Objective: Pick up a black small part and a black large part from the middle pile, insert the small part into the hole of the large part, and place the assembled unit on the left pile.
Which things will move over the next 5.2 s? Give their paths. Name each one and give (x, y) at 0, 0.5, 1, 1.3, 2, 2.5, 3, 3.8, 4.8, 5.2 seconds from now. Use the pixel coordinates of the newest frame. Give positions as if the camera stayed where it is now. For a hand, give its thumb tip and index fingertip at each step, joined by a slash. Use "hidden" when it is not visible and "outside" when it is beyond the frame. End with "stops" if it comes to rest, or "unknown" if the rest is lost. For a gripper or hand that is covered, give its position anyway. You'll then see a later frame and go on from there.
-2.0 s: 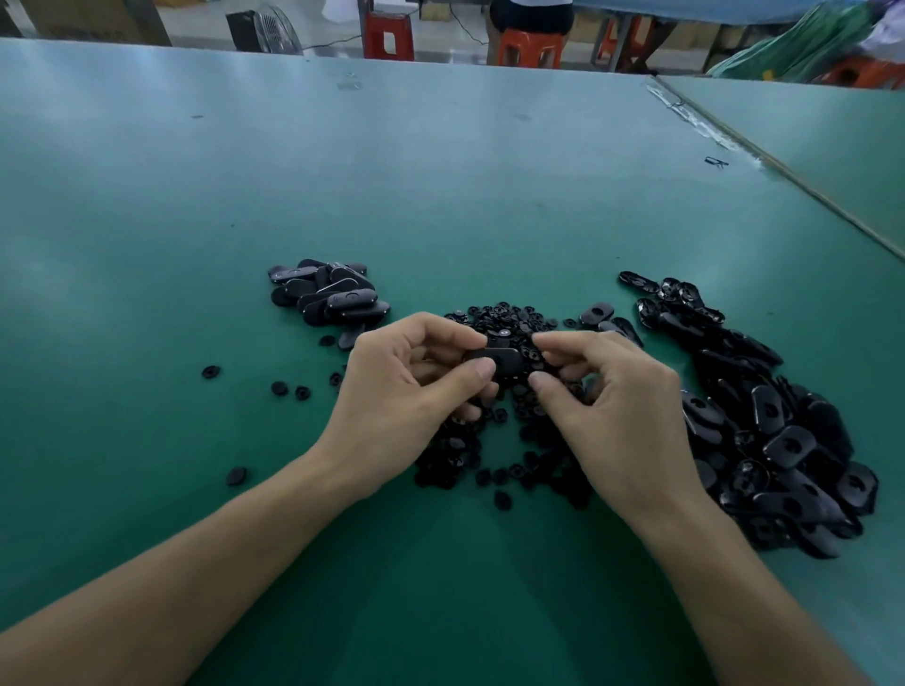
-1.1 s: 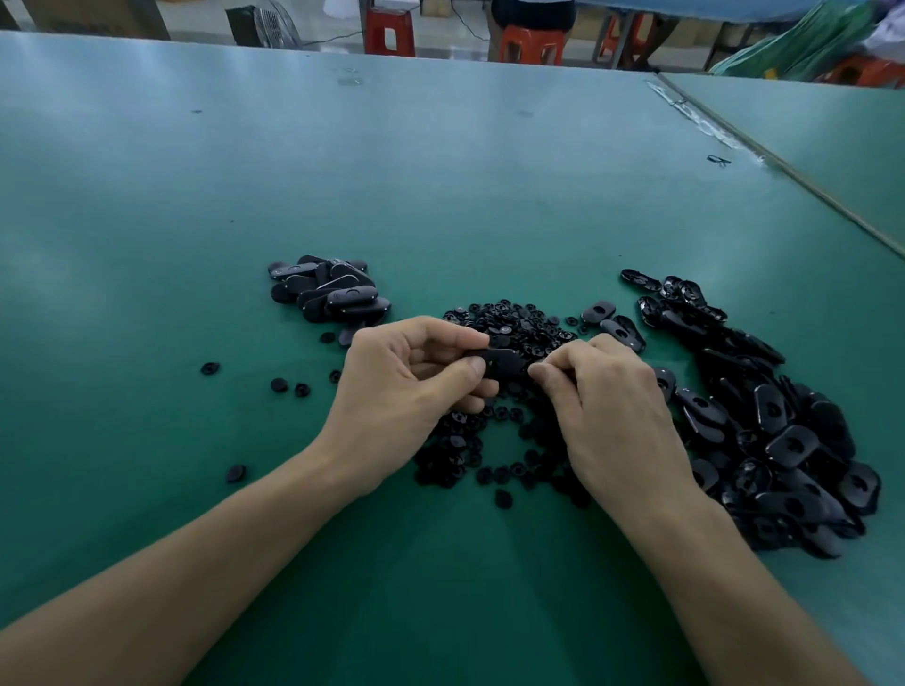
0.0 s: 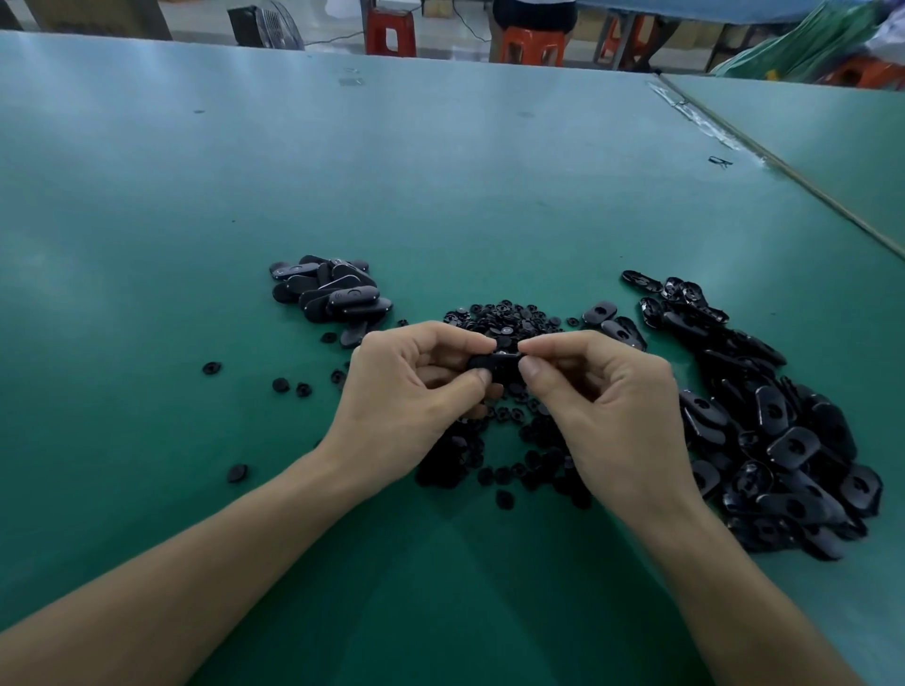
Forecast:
black oval plastic shell: (498, 366) (495, 366) (490, 366) (478, 362) (505, 374) (501, 378) (423, 296) hidden (369, 308) (369, 308)
black oval plastic shell: (622, 334) (622, 334) (622, 334) (622, 334) (622, 334) (622, 334) (616, 333) (608, 323) (501, 353) (473, 332)
small black round button: (515, 355) (505, 359) (503, 357) (495, 359) hidden hidden hidden hidden hidden hidden
left hand: (488, 378)/(493, 353) (494, 381)/(502, 356) (492, 380)/(499, 355) (488, 373)/(490, 353) (508, 390)/(509, 359) (499, 390)/(499, 371) (415, 290)/(421, 279) (415, 279)/(411, 284) (497, 358)/(494, 328) (491, 346)/(498, 325)
right hand: (519, 362)/(517, 348) (504, 376)/(506, 372) (503, 378)/(496, 364) (501, 381)/(491, 357) (514, 386)/(517, 382) (510, 389)/(511, 381) (613, 349)/(614, 318) (615, 334)/(598, 312) (522, 364)/(522, 350) (516, 376)/(511, 366)

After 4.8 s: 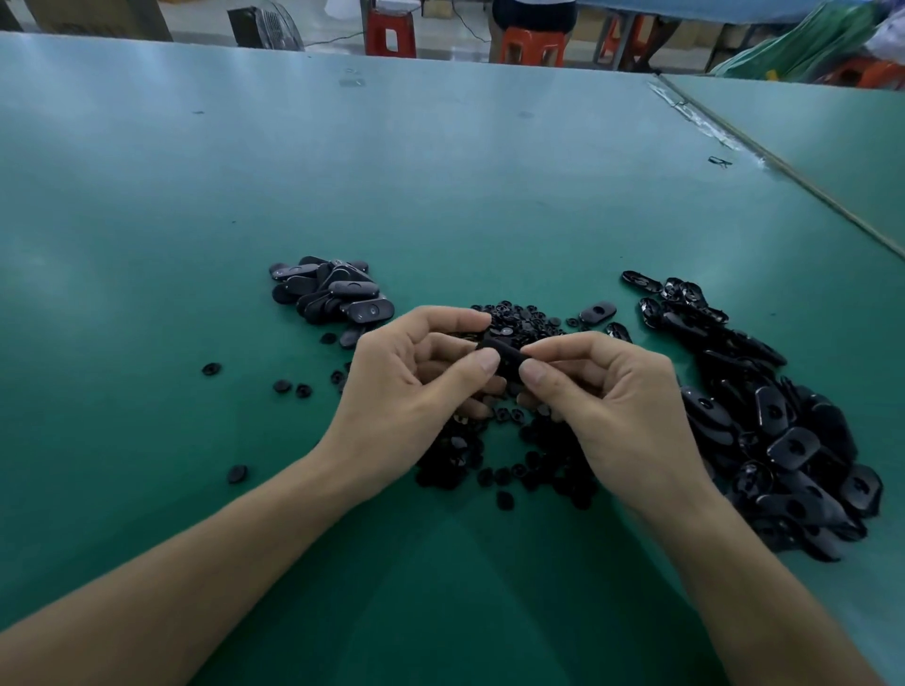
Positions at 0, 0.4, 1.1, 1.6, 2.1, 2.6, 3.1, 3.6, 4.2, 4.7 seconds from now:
black oval plastic shell: (501, 356) (472, 336) (495, 340) (496, 358) (499, 366) (490, 362) (496, 367) (502, 371) (497, 376) (401, 292)
small black round button: hidden hidden (522, 379) (530, 357) (511, 360) (500, 357) hidden hidden hidden hidden
left hand: (496, 361)/(494, 331) (491, 348)/(497, 328) (480, 352)/(491, 326) (486, 366)/(491, 345) (497, 379)/(506, 355) (493, 379)/(500, 352) (502, 377)/(504, 356) (507, 384)/(513, 353) (502, 386)/(506, 370) (394, 278)/(397, 275)
right hand: (521, 367)/(521, 353) (515, 379)/(511, 368) (528, 367)/(522, 385) (536, 360)/(523, 350) (508, 376)/(515, 369) (498, 380)/(494, 365) (510, 375)/(505, 343) (515, 384)/(518, 376) (522, 371)/(516, 367) (611, 367)/(620, 359)

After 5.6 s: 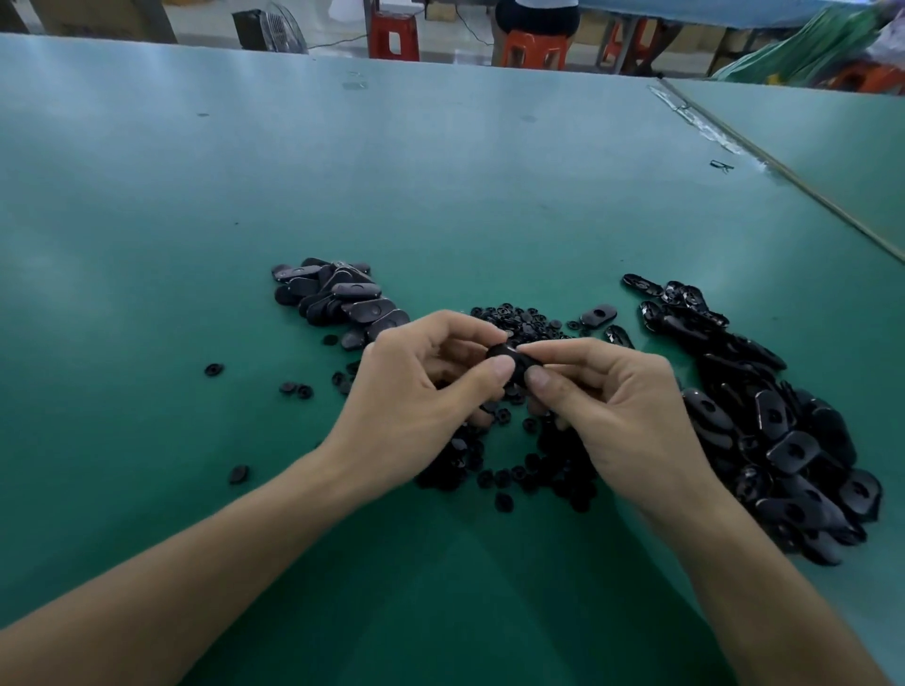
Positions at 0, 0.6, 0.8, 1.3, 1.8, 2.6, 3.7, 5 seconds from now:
black oval plastic shell: (511, 364) (512, 365) (506, 344) (476, 342) (496, 353) (502, 367) stops
small black round button: hidden hidden hidden (499, 408) (523, 371) (513, 362) (512, 363) (504, 363)
left hand: (510, 365)/(505, 344) (500, 368)/(494, 352) (509, 374)/(498, 341) (475, 348)/(490, 335) (486, 361)/(491, 342) (496, 377)/(510, 345) (502, 380)/(515, 352) (493, 375)/(503, 352)
right hand: (525, 375)/(516, 351) (525, 367)/(529, 361) (526, 361)/(530, 363) (501, 410)/(500, 399) (522, 368)/(527, 377) (515, 376)/(513, 367) (510, 381)/(510, 374) (510, 378)/(505, 364)

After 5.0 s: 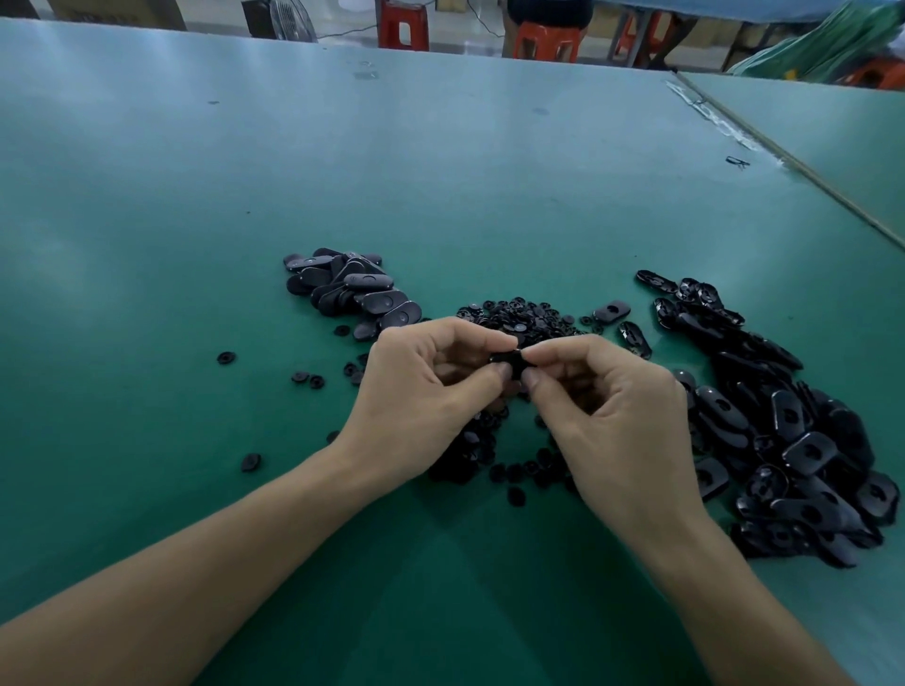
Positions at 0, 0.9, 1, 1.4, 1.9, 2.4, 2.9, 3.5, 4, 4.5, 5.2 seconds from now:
left hand: (507, 368)/(518, 345) (510, 379)/(526, 355) (512, 379)/(525, 353) (512, 373)/(521, 345) (510, 371)/(519, 349) (511, 382)/(525, 357) (508, 376)/(530, 353) (509, 380)/(517, 360) (515, 378)/(520, 351) (522, 384)/(521, 353) (507, 358)/(505, 334)
right hand: (524, 371)/(520, 357) (522, 378)/(521, 377) (522, 379)/(524, 377) (527, 371)/(531, 371) (523, 372)/(522, 366) (522, 376)/(523, 373) (523, 373)/(530, 367) (517, 380)/(518, 374) (529, 378)/(525, 358) (527, 386)/(529, 377) (594, 345)/(589, 310)

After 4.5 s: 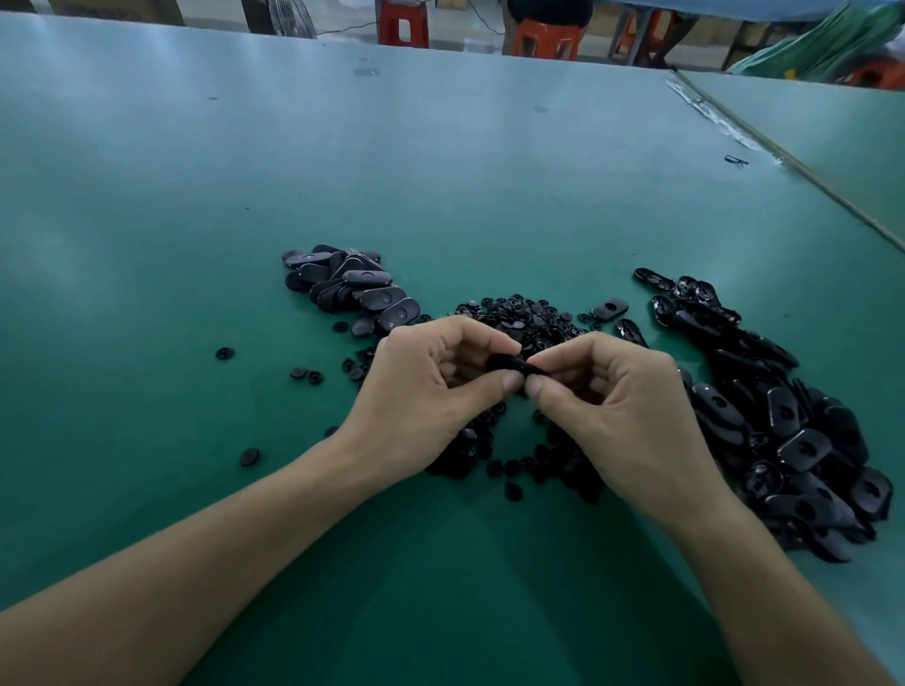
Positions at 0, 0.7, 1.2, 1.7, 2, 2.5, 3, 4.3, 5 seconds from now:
black oval plastic shell: (515, 365) (506, 347) (374, 281) (379, 286) stops
black oval plastic shell: (629, 332) (633, 346) (635, 354) (581, 333) (526, 359) (520, 345) (499, 315) (504, 343) (514, 357)
left hand: (520, 380)/(519, 349) (505, 354)/(503, 330) (366, 266)/(379, 255) (471, 289)/(465, 292) (507, 350)/(513, 334) (509, 351)/(496, 336) (492, 330)/(504, 292) (491, 349)/(496, 330) (508, 370)/(515, 347)
right hand: (525, 382)/(526, 373) (591, 342)/(587, 307) (629, 353)/(615, 346) (587, 342)/(574, 317) (529, 375)/(539, 331) (537, 355)/(536, 344) (510, 385)/(505, 362) (534, 357)/(541, 354) (520, 368)/(525, 353)

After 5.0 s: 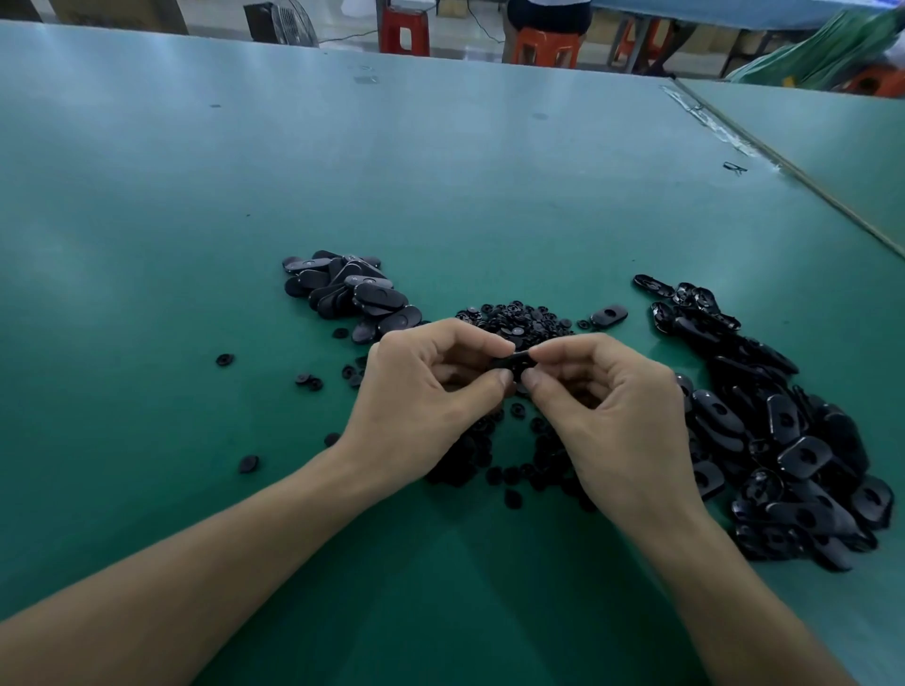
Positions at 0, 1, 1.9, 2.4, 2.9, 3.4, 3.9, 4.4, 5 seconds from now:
black oval plastic shell: (513, 364) (509, 366) (509, 363) (515, 372) (511, 376) (480, 326) (371, 278) stops
black oval plastic shell: hidden hidden hidden hidden hidden hidden (656, 383) (654, 359) (517, 363)
left hand: (508, 376)/(514, 354) (511, 377)/(516, 354) (512, 373)/(517, 344) (518, 385)/(523, 353) (517, 389)/(519, 366) (472, 320)/(480, 306) (372, 267)/(374, 260) (412, 268)/(412, 282) (495, 352)/(506, 341)
right hand: (520, 374)/(524, 359) (514, 381)/(516, 373) (518, 378)/(516, 341) (522, 383)/(525, 376) (522, 387)/(521, 376) (656, 359)/(649, 344) (663, 383)/(658, 351) (646, 356)/(628, 329) (521, 379)/(526, 359)

